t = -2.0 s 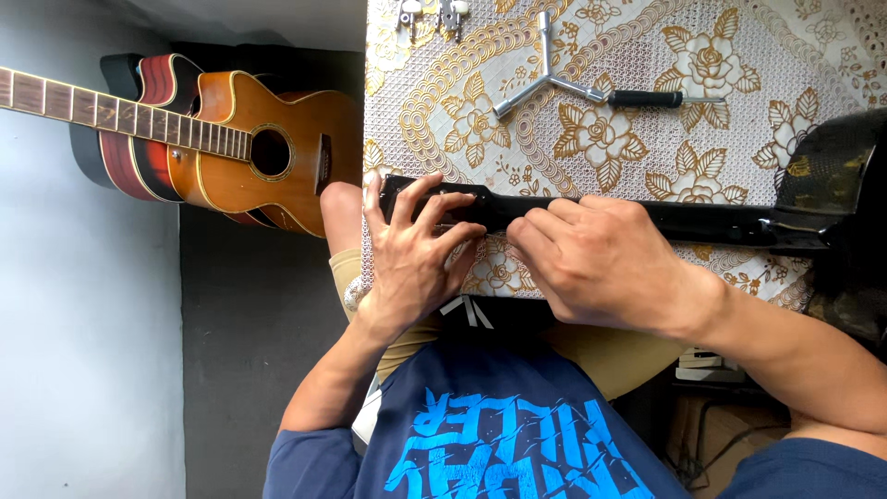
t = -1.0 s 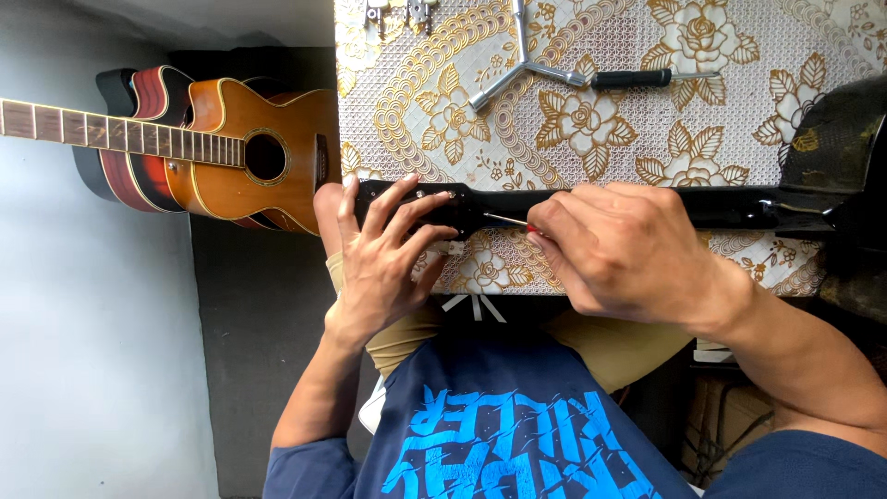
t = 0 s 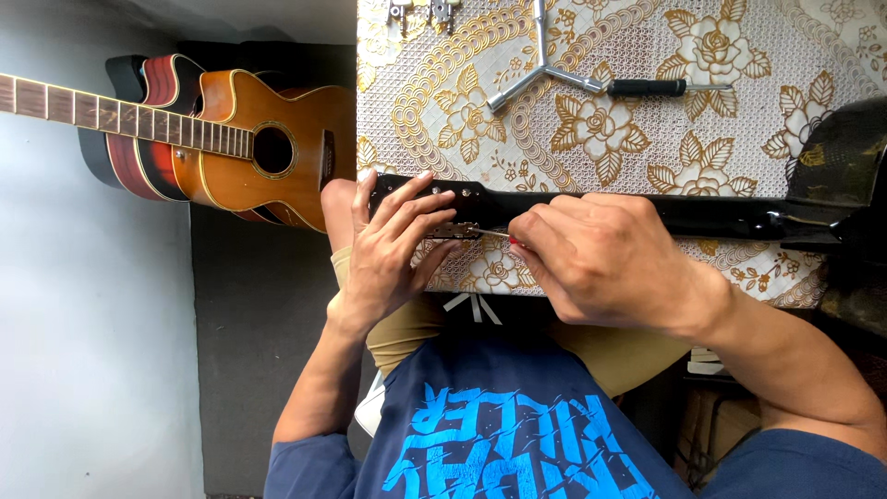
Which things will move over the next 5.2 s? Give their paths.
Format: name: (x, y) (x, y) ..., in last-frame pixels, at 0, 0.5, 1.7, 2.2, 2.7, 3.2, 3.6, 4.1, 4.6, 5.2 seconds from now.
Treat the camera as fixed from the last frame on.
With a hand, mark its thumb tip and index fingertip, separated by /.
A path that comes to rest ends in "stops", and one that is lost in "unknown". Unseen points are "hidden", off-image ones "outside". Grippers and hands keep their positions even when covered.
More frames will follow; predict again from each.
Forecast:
small red-handled screwdriver: (513, 240) (492, 241) (481, 241) (476, 243) (473, 243) (469, 242) (467, 247) (457, 240) stops
left hand: (459, 237)/(452, 216) (446, 240)/(440, 215) (438, 232)/(444, 223) (445, 234)/(445, 230) (444, 234)/(446, 228) (444, 232)/(447, 227) (441, 237)/(440, 223) (441, 238)/(435, 218) (401, 244)/(403, 207) (414, 232)/(421, 212)
right hand: (514, 239)/(529, 239) (497, 242)/(508, 240) (484, 239)/(497, 237) (481, 242)/(499, 246) (492, 243)/(499, 254) (512, 254)/(487, 251) (458, 265)/(501, 249) (486, 246)/(482, 235) (454, 258)/(494, 240) (481, 244)/(486, 241)

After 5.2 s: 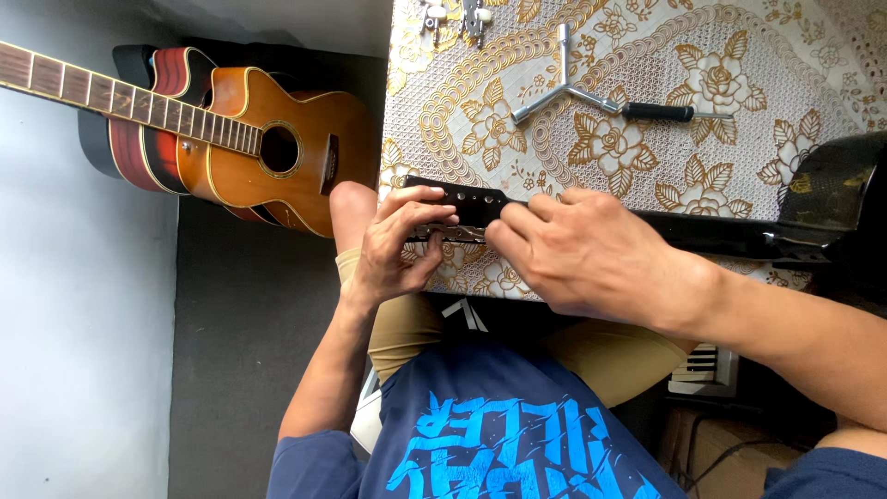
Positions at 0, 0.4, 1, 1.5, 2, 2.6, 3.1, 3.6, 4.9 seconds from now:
small red-handled screwdriver: (485, 237) (490, 240) (600, 184) (588, 188) (591, 187) (597, 186) (606, 204) (544, 298) (503, 246)
tiny metal screw: hidden hidden hidden hidden hidden hidden (402, 214) (461, 273) (450, 225)
left hand: (438, 231)/(450, 212) (436, 229)/(451, 212) (446, 235)/(456, 218) outside (412, 5)/outside (403, 14)/(400, 25) (398, 209)/(389, 191) (438, 266)/(440, 262) (441, 216)/(444, 209)
right hand: (511, 244)/(513, 241) (485, 252)/(525, 239) (602, 191)/(612, 193) (590, 201)/(597, 191) (593, 196)/(597, 189) (598, 196)/(603, 186) (596, 197)/(594, 182) (555, 308)/(550, 297) (513, 239)/(508, 250)

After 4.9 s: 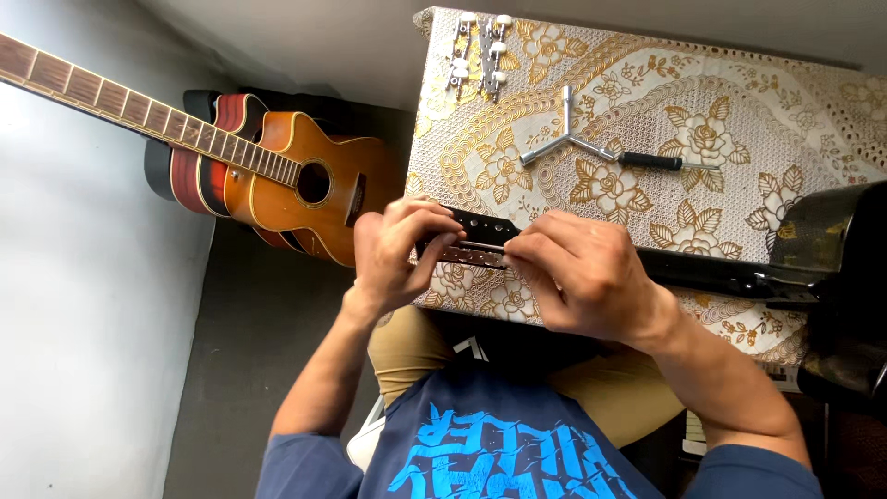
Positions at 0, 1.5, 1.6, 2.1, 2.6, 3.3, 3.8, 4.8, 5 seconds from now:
small red-handled screwdriver: (504, 251) (518, 225) (517, 217) (486, 209) (477, 213) (471, 215) (475, 215) (475, 214) (483, 212)
tiny metal screw: (462, 241) (464, 210) (470, 208) hidden hidden hidden hidden hidden hidden
left hand: (454, 233)/(457, 227) (465, 212)/(469, 208) (472, 212)/(475, 207) (462, 214)/(466, 210) (458, 221)/(461, 216) (459, 219)/(459, 215) (462, 227)/(463, 216) (463, 217)/(460, 213) (460, 217)/(459, 213)
right hand: (513, 244)/(509, 254) (528, 226)/(518, 238) (528, 216)/(521, 230) (491, 195)/(493, 204) (476, 202)/(485, 209) (484, 205)/(481, 213) (484, 206)/(493, 206) (501, 210)/(484, 203) (494, 210)/(486, 202)

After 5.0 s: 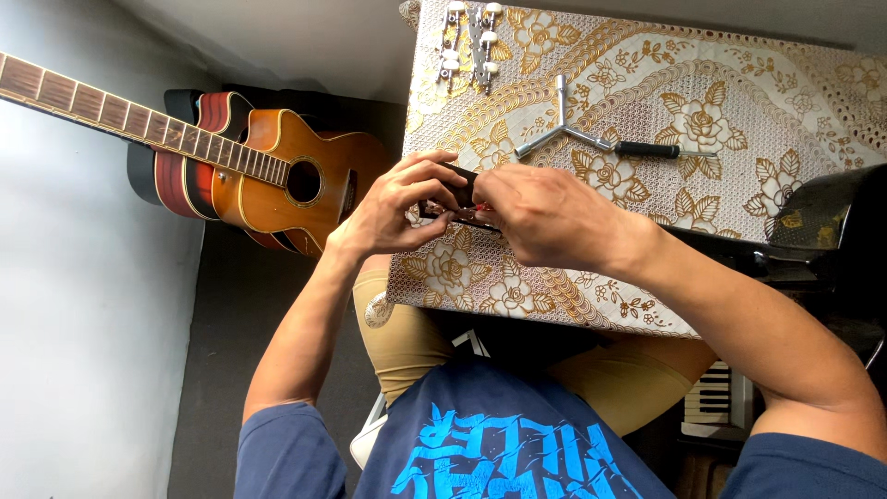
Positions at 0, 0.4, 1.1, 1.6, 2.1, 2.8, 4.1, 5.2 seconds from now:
black acoustic guitar: (753, 256) (753, 258) (756, 258) (762, 258) (765, 256) (800, 241) (805, 230) (813, 210)
right hand: (492, 206)/(483, 197) (483, 212)/(488, 200) (478, 211)/(500, 202) (489, 209)/(500, 203) (479, 222)/(495, 209) (495, 217)/(497, 208) (482, 217)/(500, 206) (488, 216)/(479, 216)

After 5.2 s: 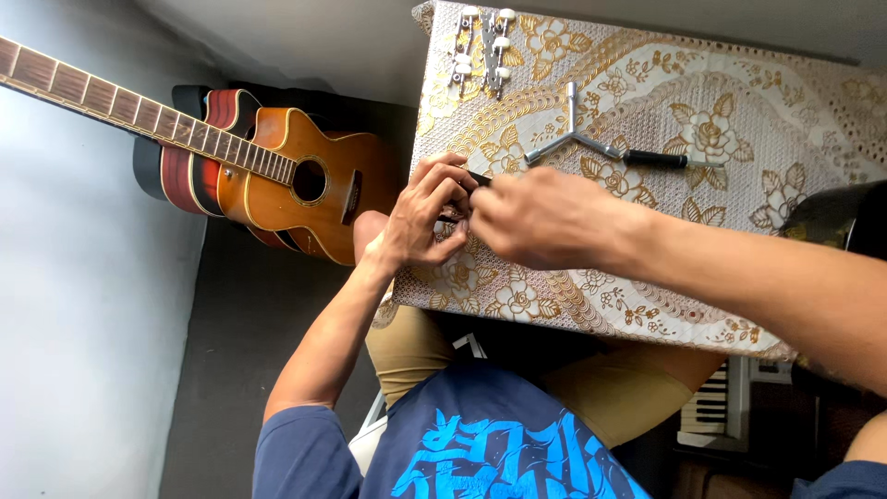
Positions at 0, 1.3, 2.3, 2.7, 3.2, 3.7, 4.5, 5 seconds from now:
black acoustic guitar: (825, 222) (820, 221) (815, 226) (819, 221) (825, 213) (821, 208) (817, 204) (822, 229)
left hand: (470, 219)/(462, 212) (469, 222)/(448, 156) stops
right hand: (500, 219)/(491, 219) (508, 214)/(512, 217) (498, 204)/(507, 212) (499, 221)/(495, 225) (479, 224)/(494, 219) (511, 230)/(505, 224) (505, 225)/(507, 223) (499, 200)/(507, 201)

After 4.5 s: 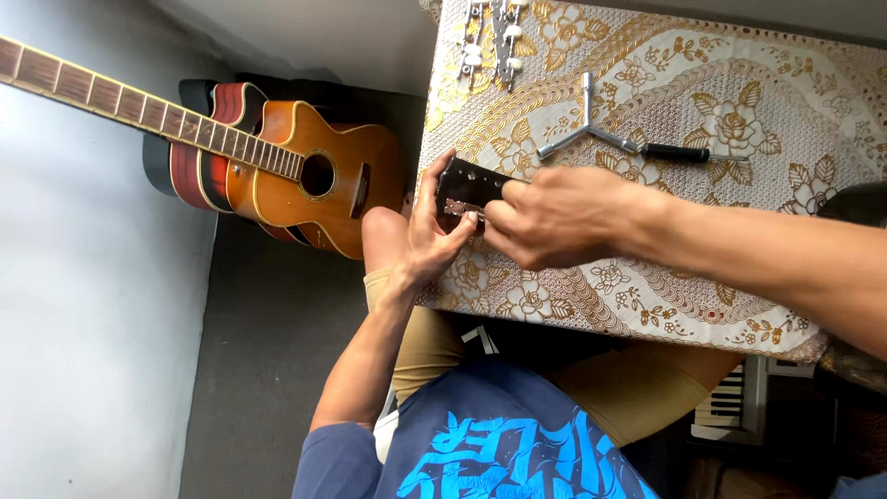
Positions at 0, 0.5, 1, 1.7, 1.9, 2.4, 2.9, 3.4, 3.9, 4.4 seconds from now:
black acoustic guitar: (851, 205) (855, 231) (843, 228) (850, 220) (852, 209) (851, 201) stops
left hand: (475, 218)/(450, 151) (475, 220)/(451, 152) (477, 218)/(450, 152) (450, 215)/(452, 152) stops
right hand: (515, 227)/(516, 224) (508, 203)/(516, 203) (486, 203)/(491, 201) (487, 214)/(483, 212) (493, 215)/(486, 221) (484, 226)/(473, 223) (486, 218)/(480, 218) (479, 228)/(485, 227) (488, 223)/(484, 221) (491, 212)/(486, 210)

